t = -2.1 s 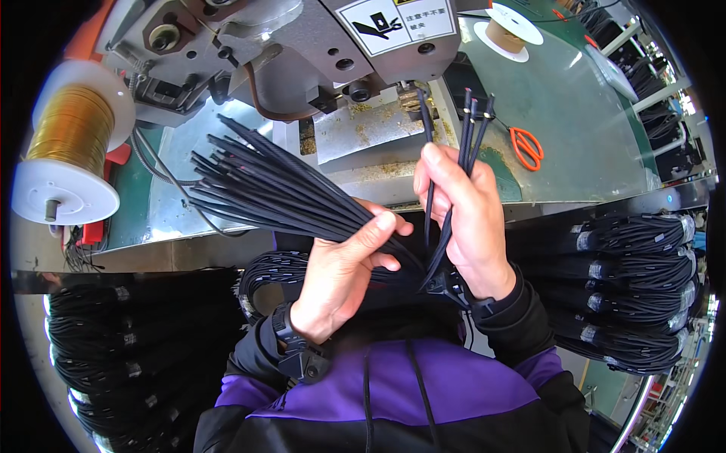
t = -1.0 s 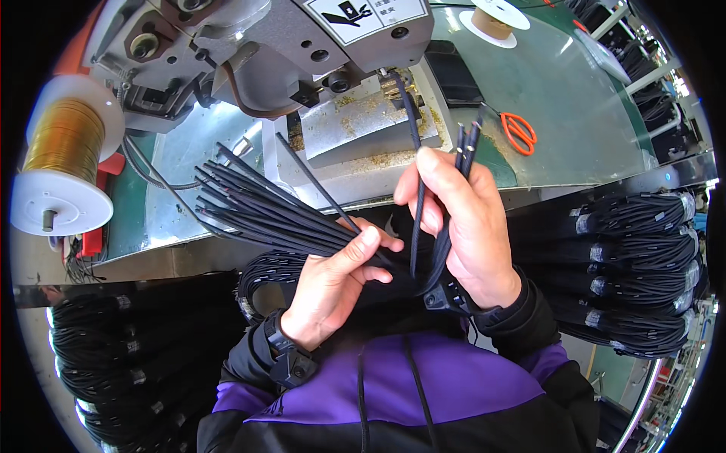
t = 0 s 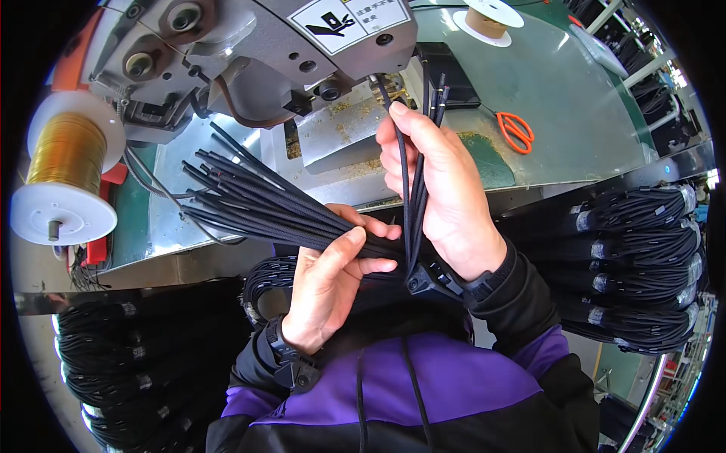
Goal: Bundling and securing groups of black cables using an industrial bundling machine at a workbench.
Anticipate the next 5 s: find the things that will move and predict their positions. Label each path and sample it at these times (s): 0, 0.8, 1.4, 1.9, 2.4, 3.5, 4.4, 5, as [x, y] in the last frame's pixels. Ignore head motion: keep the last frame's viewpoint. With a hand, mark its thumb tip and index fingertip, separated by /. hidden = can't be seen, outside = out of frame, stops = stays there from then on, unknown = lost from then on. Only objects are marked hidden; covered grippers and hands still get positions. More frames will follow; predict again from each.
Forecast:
bundle of black cables: [318, 228] [319, 235] [316, 232] [325, 233] [316, 226] [334, 246] [331, 238] [328, 238]
left hand: [368, 231]/[370, 219] [378, 243]/[379, 230] [373, 234]/[377, 223] [390, 245]/[392, 233] [363, 224]/[373, 218] [408, 255]/[399, 244] [392, 244]/[392, 234] [385, 242]/[387, 229]
right hand: [402, 110]/[385, 143] [405, 125]/[387, 159] [406, 119]/[393, 151] [393, 150]/[387, 181] [399, 110]/[378, 134] [404, 176]/[399, 201] [408, 151]/[396, 180] [383, 148]/[371, 169]

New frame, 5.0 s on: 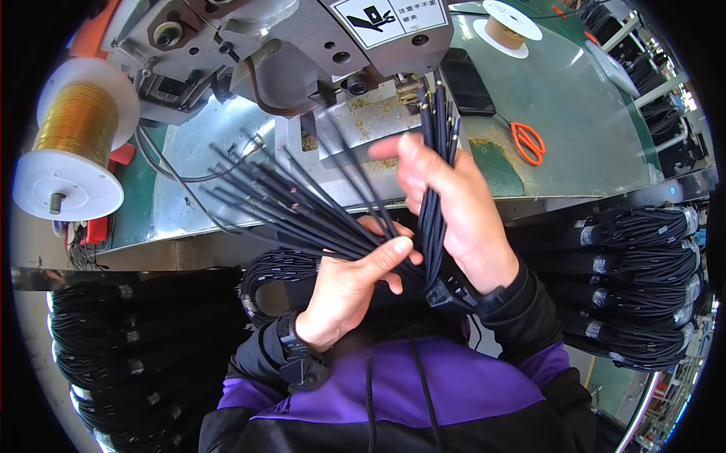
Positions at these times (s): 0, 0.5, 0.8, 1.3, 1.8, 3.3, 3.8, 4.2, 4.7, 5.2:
bundle of black cables: [340, 233] [339, 239] [335, 228] [337, 229] [344, 236] [338, 223] [340, 233] [325, 232] [324, 224] [297, 237]
left hand: [396, 241]/[399, 229] [396, 238]/[403, 227] [385, 231]/[386, 220] [391, 232]/[390, 226] [410, 251]/[403, 238] [400, 233]/[397, 221] [400, 237]/[393, 229] [362, 224]/[368, 213] [364, 210]/[374, 205] [323, 220]/[354, 208]
right hand: [404, 147]/[388, 167] [443, 145]/[426, 165] [421, 115]/[402, 140] [424, 119]/[409, 148] [411, 162]/[397, 186] [409, 165]/[396, 176] [416, 188]/[413, 205] [430, 135]/[414, 166] [399, 225]/[397, 220] [438, 138]/[425, 168]

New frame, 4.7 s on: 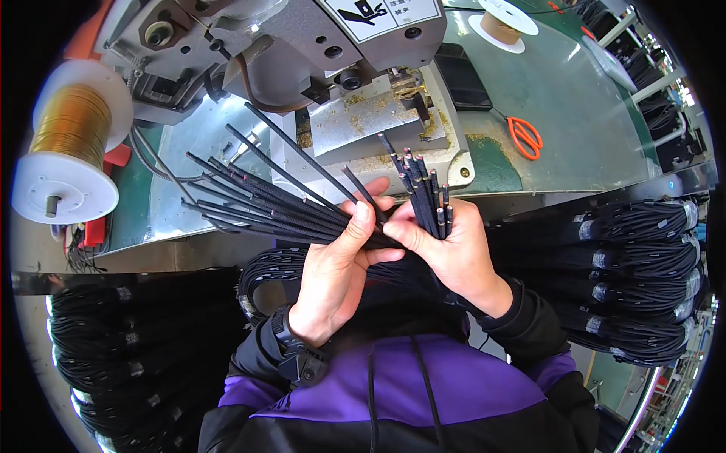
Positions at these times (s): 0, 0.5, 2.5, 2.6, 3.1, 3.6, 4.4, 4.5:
bundle of black cables: [321, 221] [294, 234] [382, 238] [377, 237] [271, 276] [275, 223] [323, 191] [335, 199]
left hand: [361, 206]/[372, 201] [320, 216]/[351, 204] [304, 184]/[348, 209] [319, 191]/[354, 207] [353, 326]/[354, 289] [326, 229]/[326, 220] [360, 207]/[374, 199] [376, 210]/[390, 207]
right hand: [397, 220]/[395, 215] [435, 131]/[423, 162] [485, 264]/[499, 231] [413, 270]/[424, 228] [352, 330]/[334, 310] [384, 307]/[383, 275] [400, 282]/[395, 254] [444, 262]/[436, 226]

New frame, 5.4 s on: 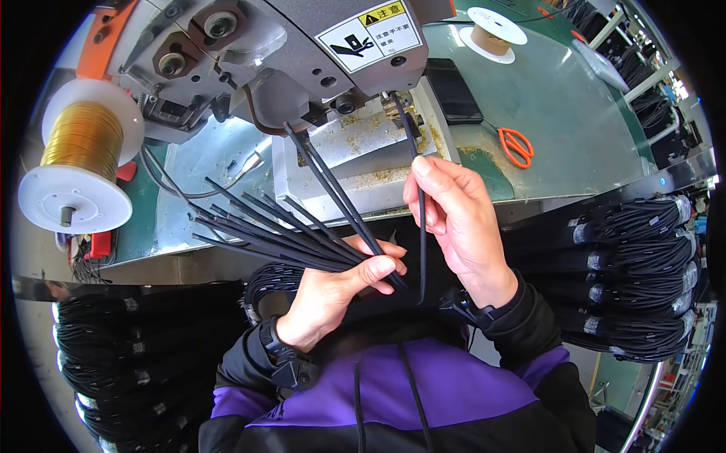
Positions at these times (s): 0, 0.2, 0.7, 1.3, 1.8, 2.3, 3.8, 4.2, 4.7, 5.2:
bundle of black cables: [335, 256] [331, 247] [303, 251] [393, 277] [400, 276] [397, 264] [353, 247] [338, 236] [309, 247] [317, 251]
single black cable: [423, 221] [425, 225] [520, 294] hidden hidden hidden hidden hidden hidden hidden
left hand: [389, 261]/[394, 256] [380, 254]/[387, 248] [327, 248]/[338, 243] [440, 307]/[434, 307] [378, 246]/[369, 255] [381, 216]/[376, 228] [368, 221]/[381, 230] [354, 255]/[372, 262] [319, 278]/[339, 280] [336, 280]/[354, 282]
right hand: [424, 161]/[412, 200] [425, 156]/[414, 197] [548, 242]/[540, 272] [459, 252]/[443, 271] outside outside [498, 409]/[497, 404] [527, 396]/[527, 391] [531, 390]/[531, 386] [541, 396]/[542, 393]

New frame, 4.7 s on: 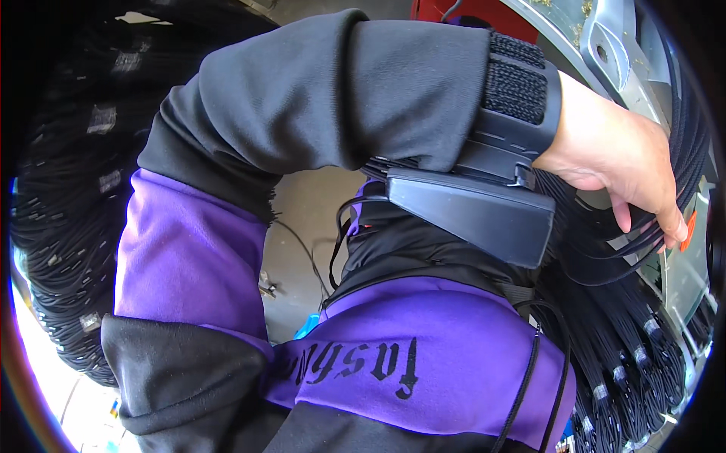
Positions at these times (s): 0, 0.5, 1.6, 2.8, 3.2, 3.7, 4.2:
bundle of black cables: [681, 176] [657, 168] [677, 210] [703, 196] [703, 201] [698, 189] [703, 190]
left hand: [664, 215]/[645, 222] [665, 238]/[645, 238] [681, 266]/[658, 261] [690, 216]/[677, 212] [689, 221]/[678, 211] [689, 222]/[682, 209] [692, 219]/[687, 207]
right hand: [500, 381]/[499, 375] [500, 392]/[499, 388] [647, 315]/[645, 298] unknown

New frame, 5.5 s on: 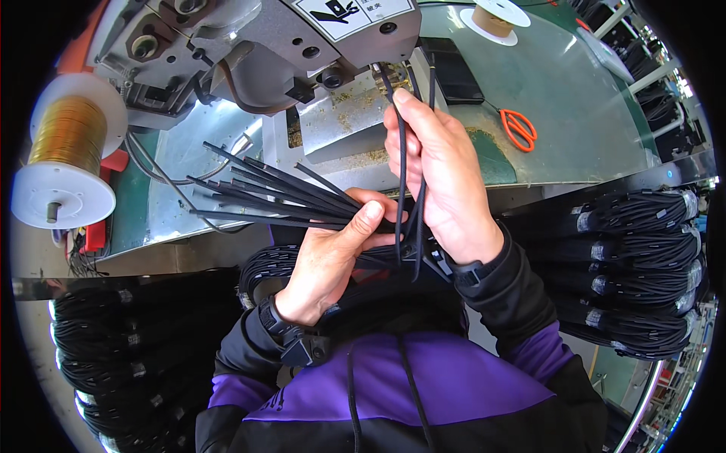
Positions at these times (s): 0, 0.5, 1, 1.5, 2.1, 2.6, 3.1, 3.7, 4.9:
bundle of black cables: [329, 208] [334, 203] [313, 196] [331, 212] [313, 211] [313, 232] [332, 221] [312, 220] [314, 217]
left hand: [379, 208]/[389, 205] [383, 211]/[388, 204] [343, 195]/[352, 185] [388, 213]/[394, 208] [362, 208]/[367, 200] [367, 224]/[382, 225] [386, 220]/[393, 217] [362, 214]/[366, 210] [366, 214]/[377, 205]
right hand: [405, 92]/[390, 126] [399, 156]/[396, 183] [399, 82]/[382, 108] [407, 136]/[398, 174] [384, 116]/[365, 138] [400, 111]/[384, 150] [369, 166]/[363, 184] [393, 94]/[380, 125] [401, 99]/[387, 131]

